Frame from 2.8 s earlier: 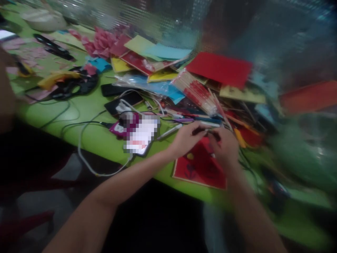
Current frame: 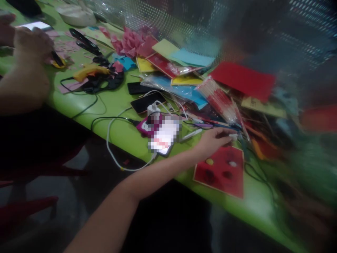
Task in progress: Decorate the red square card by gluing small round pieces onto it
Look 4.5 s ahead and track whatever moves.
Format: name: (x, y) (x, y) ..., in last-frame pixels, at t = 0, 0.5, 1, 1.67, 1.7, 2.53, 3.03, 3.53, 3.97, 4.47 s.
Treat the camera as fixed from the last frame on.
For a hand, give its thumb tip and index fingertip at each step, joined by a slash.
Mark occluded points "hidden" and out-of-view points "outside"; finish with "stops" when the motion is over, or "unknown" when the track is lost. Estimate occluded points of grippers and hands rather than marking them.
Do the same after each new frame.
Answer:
left hand: (235, 138)/(237, 134) (233, 137)/(237, 134) (236, 143)/(238, 134) (236, 143)/(238, 139) (236, 144)/(238, 139) (233, 142)/(233, 139) (235, 143)/(236, 139) (235, 142)/(235, 138) (232, 142)/(236, 139) (235, 143)/(239, 141)

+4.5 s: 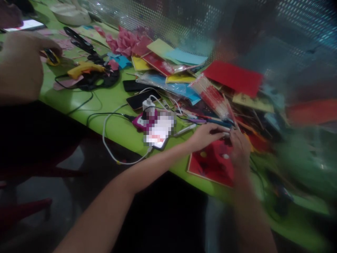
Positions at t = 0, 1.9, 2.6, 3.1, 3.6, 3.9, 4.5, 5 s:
small round white piece: (227, 134) (221, 128) (220, 127) (220, 127) (220, 128) stops
blue hot glue gun: (282, 195) (282, 195) (286, 193) (328, 200) (317, 168) (296, 146) (263, 142) (256, 144)
left hand: (226, 135)/(230, 133) (225, 131)/(226, 127) (225, 129)/(223, 124) (223, 131)/(222, 123) (224, 133)/(220, 124) (223, 131)/(222, 123) (227, 131)/(222, 124) (227, 133)/(223, 126)

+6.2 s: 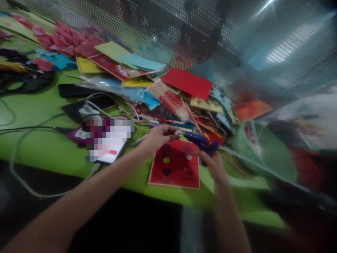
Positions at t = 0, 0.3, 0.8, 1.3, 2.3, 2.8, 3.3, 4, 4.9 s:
small round white piece: (178, 134) (178, 133) (178, 133) (178, 134) (177, 133) (178, 132) (178, 132) (172, 165) (170, 174)
blue hot glue gun: (204, 143) (204, 144) (204, 144) (204, 145) (204, 143) (205, 143) (210, 140) (227, 141) (230, 142)
left hand: (181, 137)/(180, 130) (181, 136)/(180, 130) (181, 136)/(180, 130) (181, 137)/(181, 131) (181, 137)/(181, 130) (180, 136)/(180, 130) (180, 134)/(179, 129) (173, 168)/(172, 159) (160, 177)/(173, 176)
right hand: (199, 151)/(196, 153) (198, 151)/(196, 153) (198, 151)/(195, 152) (198, 152)/(198, 154) (198, 151)/(196, 153) (199, 150)/(198, 154) (206, 149)/(201, 154) (230, 149)/(216, 154) (232, 150)/(217, 154)

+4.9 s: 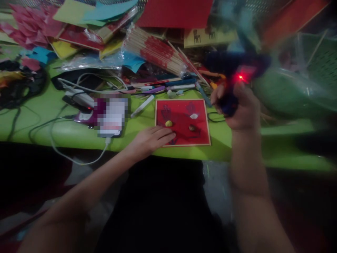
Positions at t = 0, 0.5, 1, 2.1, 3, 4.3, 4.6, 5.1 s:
blue hot glue gun: (235, 70) (237, 69) (236, 68) (232, 70) (248, 65) (303, 124) (273, 131) (260, 132)
left hand: (164, 139)/(176, 136) (161, 141)/(175, 134) (169, 140)/(173, 134) (170, 137)/(174, 132) (187, 125)/(187, 125) (146, 144)/(151, 140) (150, 145)/(155, 140) (152, 148)/(160, 138)
right hand: (238, 81)/(220, 97) (240, 81)/(220, 97) (239, 80)/(219, 96) (239, 78)/(218, 96) (253, 74)/(227, 93) (304, 126)/(276, 132) (268, 130)/(255, 140) (267, 133)/(266, 143)

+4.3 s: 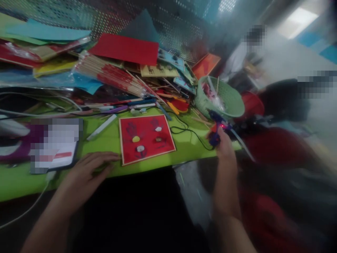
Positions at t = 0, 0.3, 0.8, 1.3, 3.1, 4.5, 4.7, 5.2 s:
red square card: (146, 138) (146, 138) (146, 138) (146, 138) (150, 141) (146, 124) stops
small round white piece: (140, 149) (140, 149) (140, 149) (140, 149) (133, 165) (129, 144) stops
blue hot glue gun: (219, 124) (210, 132) (205, 134) (202, 133) stops
left hand: (113, 165)/(118, 160) (118, 165)/(122, 159) (119, 168)/(129, 156) (112, 185)/(118, 174) (111, 149)/(129, 147) (124, 133)/(126, 125) stops
right hand: (219, 125)/(210, 131) (207, 131)/(204, 140) (208, 134)/(210, 141) (169, 167)/(163, 161) (174, 153)/(175, 141) (152, 137)/(158, 123) (149, 137)/(156, 121) (153, 133)/(159, 121)

